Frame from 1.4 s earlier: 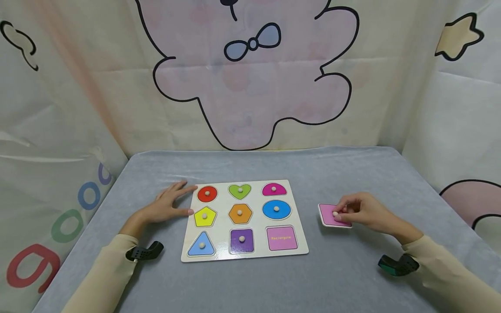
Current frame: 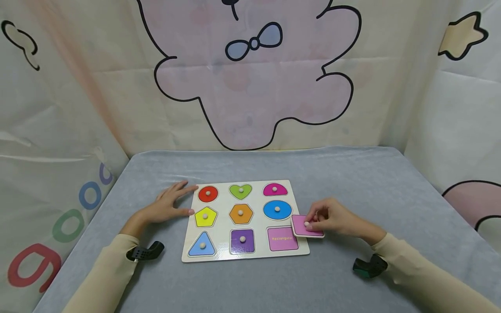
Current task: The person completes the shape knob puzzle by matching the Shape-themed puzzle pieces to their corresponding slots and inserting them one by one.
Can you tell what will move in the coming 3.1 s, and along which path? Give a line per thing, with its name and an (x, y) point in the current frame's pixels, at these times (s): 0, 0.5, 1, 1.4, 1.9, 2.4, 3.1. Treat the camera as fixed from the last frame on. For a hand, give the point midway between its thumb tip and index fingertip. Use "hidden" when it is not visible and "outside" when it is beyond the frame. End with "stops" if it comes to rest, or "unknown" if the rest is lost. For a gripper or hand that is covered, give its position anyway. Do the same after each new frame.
pink rectangle puzzle piece: (308, 226) (299, 228) (292, 231) (287, 234) (284, 236) (283, 238) hidden
right hand: (311, 228) (303, 230) (295, 233) (290, 237) (286, 239) (285, 241) unknown

